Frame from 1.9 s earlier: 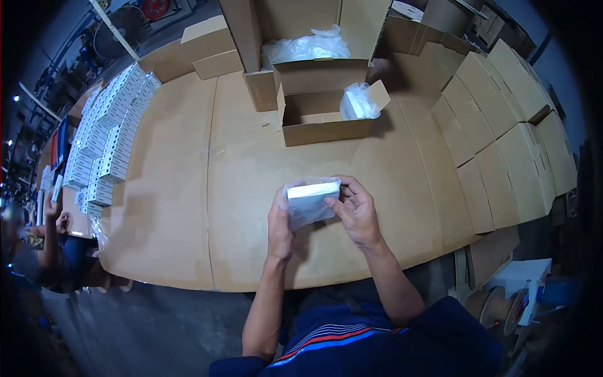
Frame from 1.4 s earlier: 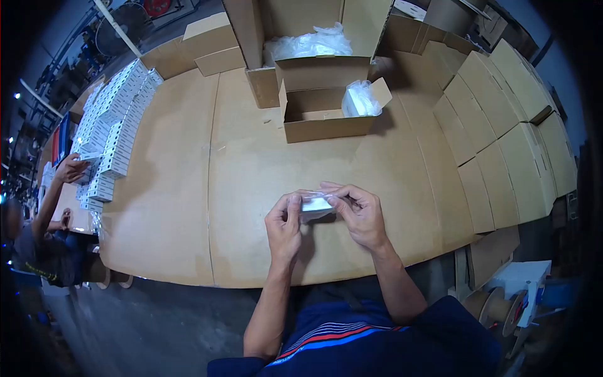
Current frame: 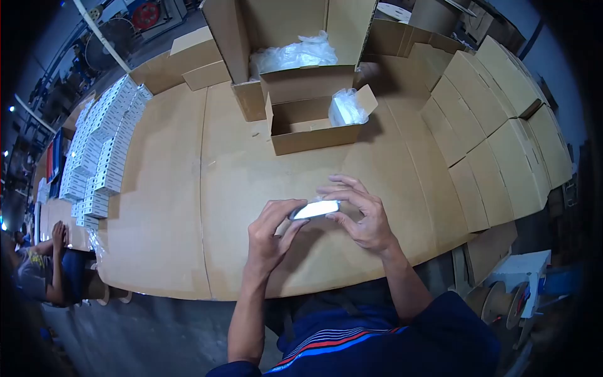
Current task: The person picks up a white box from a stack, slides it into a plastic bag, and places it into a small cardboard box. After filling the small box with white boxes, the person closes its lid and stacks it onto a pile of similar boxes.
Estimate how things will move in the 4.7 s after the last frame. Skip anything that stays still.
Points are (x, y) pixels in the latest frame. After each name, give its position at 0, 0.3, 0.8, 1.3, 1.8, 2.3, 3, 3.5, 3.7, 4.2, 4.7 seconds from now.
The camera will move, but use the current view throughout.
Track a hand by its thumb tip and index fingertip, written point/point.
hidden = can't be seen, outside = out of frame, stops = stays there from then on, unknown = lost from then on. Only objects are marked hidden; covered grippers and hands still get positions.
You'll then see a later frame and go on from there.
white box in clear plastic bag: (316, 209) (312, 197) (338, 95) (337, 103) (332, 111) stops
white box with logo: hidden hidden hidden hidden hidden hidden (97, 192) (103, 199) (105, 200) (187, 150) (316, 17)
left hand: (304, 220)/(301, 203) (308, 205)/(303, 184) (285, 158)/(276, 127) (283, 156)/(277, 129) (246, 183)/(231, 150) (114, 215)/(103, 203) (103, 203)/(94, 189) (105, 209)/(100, 202) (111, 215)/(104, 207) (184, 184)/(172, 179) (267, 64)/(270, 60)
right hand: (330, 216)/(326, 197) (337, 210)/(329, 198) (345, 112)/(350, 104) (337, 116)/(343, 114) (342, 123)/(345, 115) (221, 115)/(211, 83) (111, 185)/(93, 170) (112, 184)/(93, 173) (117, 191)/(102, 177) (196, 149)/(188, 150) (315, 29)/(309, 26)

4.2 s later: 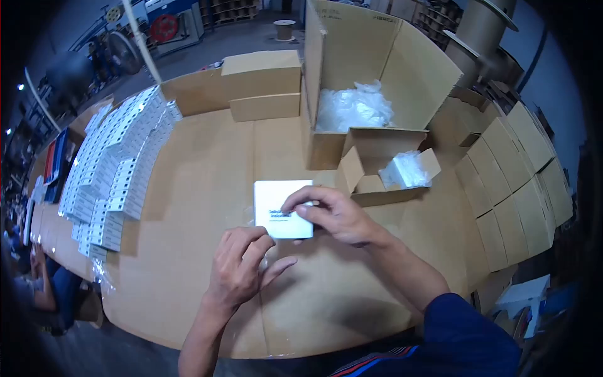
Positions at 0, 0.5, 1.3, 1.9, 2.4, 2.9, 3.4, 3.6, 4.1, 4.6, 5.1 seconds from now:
white box with logo: (284, 209) (405, 78) (395, 81) (427, 146) (415, 258) (418, 262) (413, 259) (414, 255) (412, 264) (408, 271) (413, 263)
clear plastic bag: hidden hidden (362, 77) (415, 178) (402, 288) (396, 285) (398, 284) (400, 280) (398, 295) (388, 293) (378, 278)
left hand: (283, 251)/(269, 246) (337, 111)/(338, 106) (357, 77)/(356, 68) (393, 161)/(382, 161) (390, 289)/(409, 280) (379, 290)/(376, 291) (404, 289)/(410, 284) (398, 280)/(406, 276) (400, 276)/(395, 251) (375, 257)/(369, 248) (399, 292)/(381, 272)
right hand: (297, 209)/(282, 209) (406, 91)/(397, 85) (387, 97)/(385, 78) (438, 158)/(431, 174) (429, 255)/(422, 268) (414, 283)/(407, 274) (408, 277)/(405, 273) (409, 274)/(407, 270) (406, 287)/(407, 281) (405, 290)/(406, 284) (408, 282)/(408, 278)

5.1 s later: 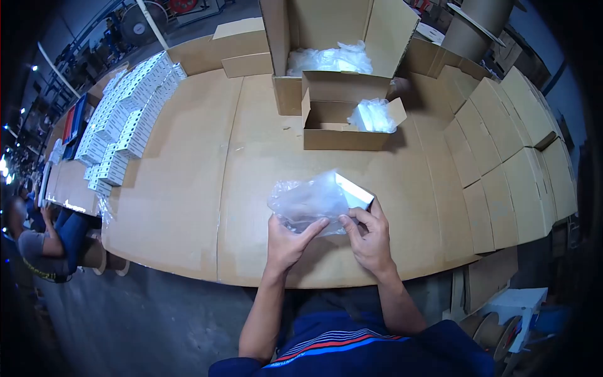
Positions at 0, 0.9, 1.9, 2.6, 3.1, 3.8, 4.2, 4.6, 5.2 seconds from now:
white box with logo: (349, 196) (332, 187) (305, 191) (311, 203) (320, 211) (314, 209) (317, 208) (319, 207) (373, 104)
clear plastic bag: (308, 204) (308, 220) (307, 208) (309, 200) (319, 206) (313, 201) (310, 205) (315, 208) (371, 100)
left hand: (328, 224)/(313, 200) (328, 232)/(312, 210) (286, 208)/(294, 197) (274, 203)/(285, 183) (306, 203)/(308, 193) (286, 194)/(297, 189) (302, 209)/(286, 180) (316, 215)/(315, 200) (318, 164)/(312, 129)
right hand: (342, 217)/(344, 214) (363, 190)/(346, 190) (340, 188)/(335, 171) (339, 189)/(335, 184) (331, 195)/(323, 192) (325, 222)/(316, 201) (330, 219)/(326, 203) (340, 218)/(334, 201) (379, 121)/(387, 111)

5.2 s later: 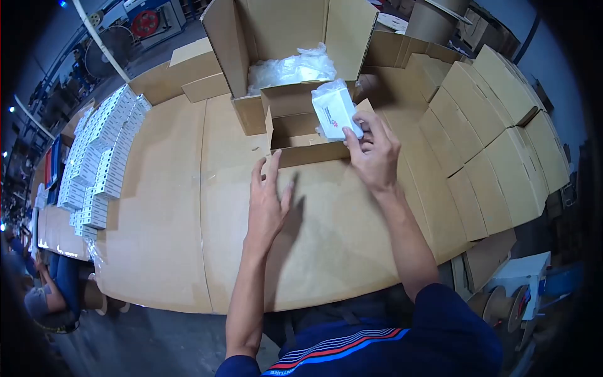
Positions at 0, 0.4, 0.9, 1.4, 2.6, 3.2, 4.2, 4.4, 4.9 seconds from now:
white box with logo: (337, 113) (331, 113) (330, 123) (319, 127) stops
clear plastic bag: (335, 109) (330, 109) (330, 120) (319, 124) stops
white box with logo: hidden hidden hidden hidden (95, 139) (100, 152) (314, 36) (315, 39) (304, 50)
left hand: (289, 186)/(277, 151) (288, 181)/(276, 148) (289, 183)/(275, 147) (182, 210)/(157, 186) (96, 154)/(89, 138) (103, 166)/(97, 156) (261, 87)/(262, 86) (273, 64)/(268, 61) (257, 53)/(254, 55)
right hand: (346, 132)/(353, 120) (334, 129)/(338, 119) (332, 136)/(335, 137) (320, 135)/(332, 134) (106, 134)/(94, 120) (113, 137)/(105, 123) (312, 51)/(304, 47) (311, 54)/(304, 47) (291, 74)/(298, 73)

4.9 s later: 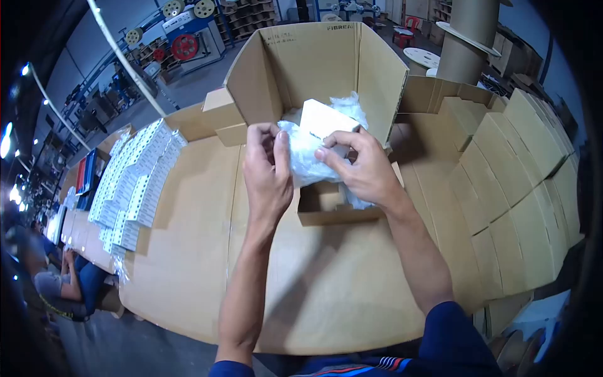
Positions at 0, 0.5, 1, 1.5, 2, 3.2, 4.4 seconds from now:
white box with logo: (329, 126) (352, 262) (345, 267) (338, 278) (345, 268) (340, 287) (354, 277)
clear plastic bag: (306, 156) (320, 290) (324, 304) (332, 296) (318, 291) (325, 315) (324, 307)
left hand: (281, 132)/(278, 131) (317, 291)/(315, 286) (306, 298)/(306, 314) (296, 306)/(291, 297) (303, 284)/(299, 297) (316, 283)/(310, 284) (324, 318)/(314, 301)
right hand: (315, 156)/(323, 151) (342, 292)/(341, 283) (348, 275)/(340, 276) (354, 271)/(339, 280) (325, 312)/(338, 278) (333, 310)/(338, 302) (370, 287)/(387, 264)

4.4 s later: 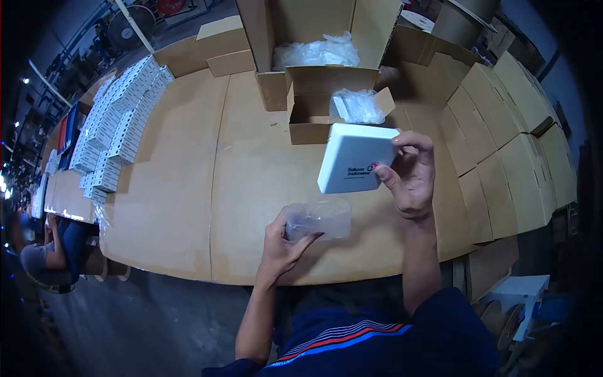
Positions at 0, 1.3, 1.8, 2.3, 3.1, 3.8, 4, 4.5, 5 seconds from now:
white box with logo: (358, 158) (305, 173) (311, 185) (301, 192) (302, 201) (311, 208) (306, 205) (310, 206) (326, 191)
clear plastic bag: (318, 219) (312, 216) (310, 212) (305, 211) (301, 197) (308, 204) (304, 202) (304, 206) (326, 193)
left hand: (318, 232)/(308, 212) (320, 228)/(312, 211) (315, 227)/(306, 207) (277, 206)/(287, 191) (268, 202)/(272, 183) (286, 198)/(297, 197) (279, 195)/(292, 195) (293, 203)/(293, 188) (311, 183)/(309, 174)
right hand: (376, 171)/(394, 137) (334, 172)/(312, 166) (339, 179)/(317, 172) (329, 196)/(327, 188) (325, 192)/(326, 168) (330, 190)/(325, 181) (328, 204)/(324, 186) (323, 217)/(316, 200) (343, 197)/(339, 185)

